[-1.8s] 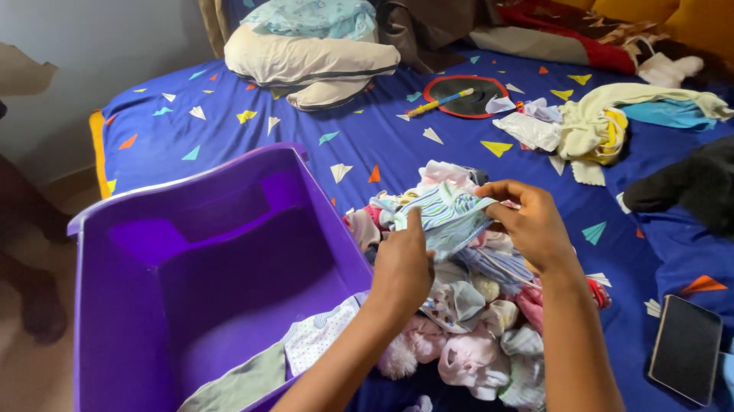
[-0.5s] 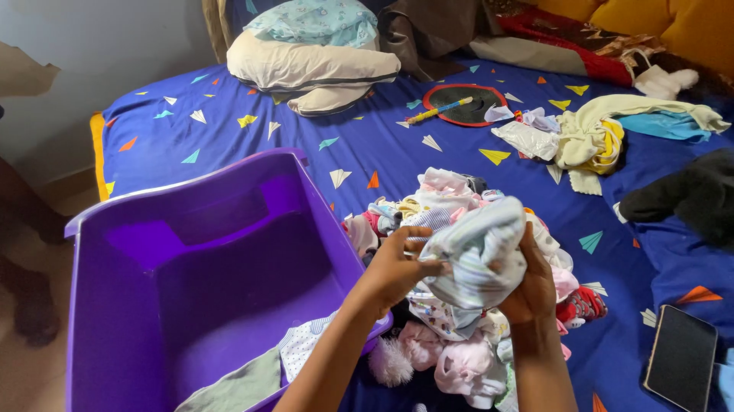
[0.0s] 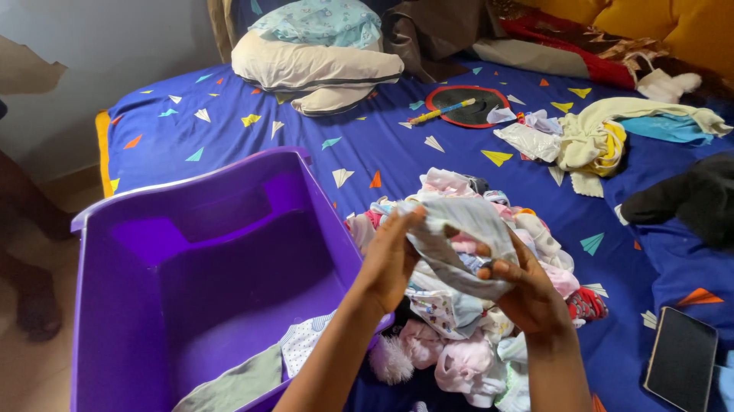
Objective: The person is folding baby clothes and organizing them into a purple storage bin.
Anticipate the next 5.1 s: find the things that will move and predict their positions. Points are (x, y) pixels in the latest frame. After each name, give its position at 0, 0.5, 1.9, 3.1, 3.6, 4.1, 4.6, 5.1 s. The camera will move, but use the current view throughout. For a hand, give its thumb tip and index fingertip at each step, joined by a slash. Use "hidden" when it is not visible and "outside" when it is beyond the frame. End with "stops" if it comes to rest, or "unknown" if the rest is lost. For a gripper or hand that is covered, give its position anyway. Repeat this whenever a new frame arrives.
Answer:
green and blue striped baby underpants: (461, 243) (449, 250) (453, 249) (446, 252) (439, 242) (471, 277) (478, 269) (458, 241)
left hand: (424, 214)/(432, 215) (439, 237)/(438, 220) (436, 236)/(441, 209) (412, 229)/(430, 227) (396, 207)/(439, 209) (421, 221)/(435, 215) (413, 231)/(420, 241) (428, 231)/(420, 204)
right hand: (501, 265)/(489, 223) (452, 248)/(447, 243) (501, 223)/(492, 217) (487, 247)/(479, 234) (487, 254)/(454, 249) (528, 258)/(493, 255) (569, 249)/(545, 248) (502, 250)/(506, 225)

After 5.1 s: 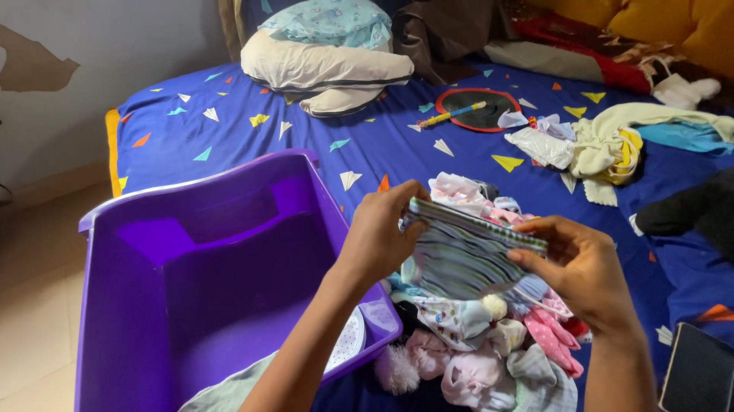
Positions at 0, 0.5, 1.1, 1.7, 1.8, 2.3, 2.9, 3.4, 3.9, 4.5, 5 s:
green and blue striped baby underpants: (468, 248) (470, 242) (468, 249) (462, 252) (460, 250) (424, 250) (258, 264) (240, 257) (214, 260) (200, 266) (206, 266)
left hand: (437, 238)/(429, 209) (424, 211)/(427, 216) (436, 250)/(427, 212) (423, 236)/(422, 228) (422, 230)/(419, 227) (408, 245)/(375, 218) (231, 267)/(217, 239) (193, 260)/(192, 258) (219, 251)/(186, 247) (215, 293)/(206, 282) (251, 238)/(245, 236)
right hand: (514, 258)/(518, 233) (521, 236)/(521, 221) (497, 262)/(505, 220) (504, 257)/(499, 238) (501, 253)/(495, 233) (456, 256)/(449, 232) (275, 273)/(268, 244) (284, 254)/(281, 247) (235, 243)/(254, 243) (227, 260)/(249, 248) (467, 229)/(466, 225)

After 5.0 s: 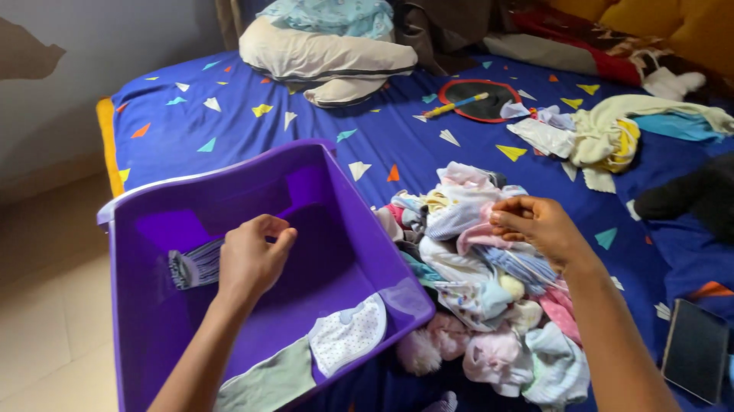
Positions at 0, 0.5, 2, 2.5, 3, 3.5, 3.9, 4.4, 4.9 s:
white printed baby vest with yellow trim: (464, 196) (464, 196) (493, 181) (544, 183) (507, 186) (509, 183) (557, 221) (483, 229) (505, 210)
dotted baby cap with blue striped brim: (454, 220) (462, 217) (565, 330) stops
left hand: (288, 230)/(279, 228) (456, 261)/(448, 246) (483, 249)/(472, 223) (491, 173)/(485, 170) (480, 160)/(470, 158) (458, 143)/(449, 119) (521, 195)/(521, 199) (513, 196)/(513, 197) (471, 167)/(476, 166)
right hand: (497, 217)/(493, 213) (470, 230)/(471, 201) (534, 155)/(527, 150) (619, 136)/(615, 127) (581, 144)/(582, 141) (615, 117)/(621, 121) (594, 167)/(588, 180) (540, 219)/(530, 204) (580, 201)/(562, 175)

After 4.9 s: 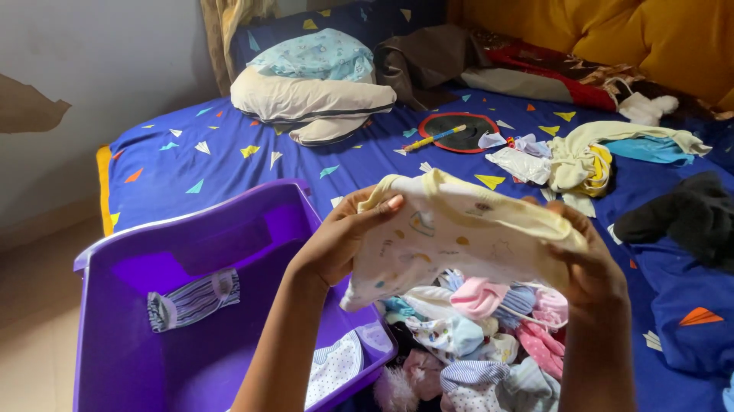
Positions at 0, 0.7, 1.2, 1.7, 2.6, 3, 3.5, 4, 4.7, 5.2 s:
white printed baby vest with yellow trim: (459, 238) (446, 227) (450, 247) (458, 249) (574, 145) (484, 245) (477, 234) (481, 229) (468, 211) (432, 226)
left hand: (400, 200)/(411, 198) (378, 197)/(392, 194) (409, 220)/(416, 219) (403, 214)/(404, 209) (470, 180)/(460, 72) (430, 248)/(434, 208) (422, 207)/(422, 165) (417, 175)/(413, 176) (404, 139)/(399, 147) (434, 153)/(428, 156)
right hand: (524, 228)/(510, 202) (534, 178)/(493, 184) (511, 218)/(487, 210) (520, 227)/(514, 211) (597, 150)/(651, 106) (541, 217)/(537, 198) (580, 186)/(561, 165) (573, 182)/(577, 169) (530, 135)/(551, 144) (448, 153)/(460, 158)

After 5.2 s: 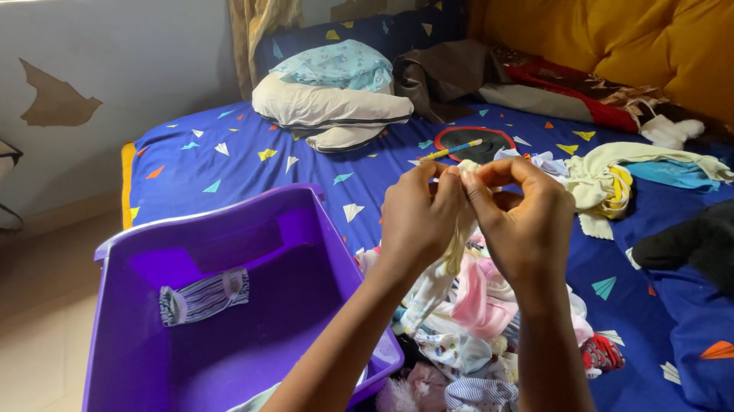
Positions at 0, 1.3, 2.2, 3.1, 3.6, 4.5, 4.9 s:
white printed baby vest with yellow trim: (447, 246) (432, 257) (364, 260) (243, 246) (264, 228) (308, 255) (297, 255)
left hand: (453, 172)/(446, 174) (402, 229)/(401, 204) (332, 253)/(327, 245) (197, 214)/(206, 212) (245, 218)/(250, 218) (289, 267)/(283, 253) (278, 290)/(273, 281)
right hand: (468, 173)/(479, 179) (471, 238)/(487, 188) (408, 235)/(402, 220) (263, 212)/(268, 209) (275, 189)/(276, 191) (290, 276)/(288, 245) (286, 287)/(281, 246)

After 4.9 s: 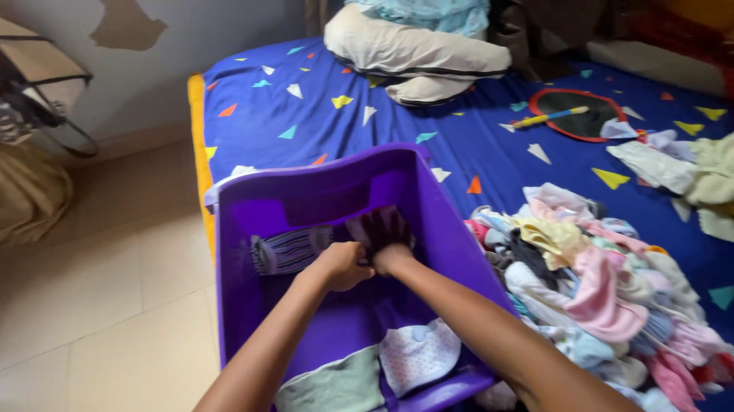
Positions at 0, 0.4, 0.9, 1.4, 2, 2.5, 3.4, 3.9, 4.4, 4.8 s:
pale yellow baby underpants: (550, 240) (550, 240) (607, 278) outside outside outside (688, 364) (709, 391) (729, 410) (711, 379)
left hand: (372, 272)/(364, 259) (392, 308)/(376, 276) (552, 304)/(537, 283) (696, 362)/(673, 334) (706, 372)/(707, 364) (723, 355)/outside (640, 330)/(638, 314) (661, 328)/(636, 333) (668, 392)/(664, 377) (684, 373)/(657, 369)
right hand: (366, 262)/(364, 217) (501, 173)/(501, 173) (620, 257)/(608, 237) (733, 393)/(720, 355) outside outside outside/(727, 364) outside/(731, 333) outside outside

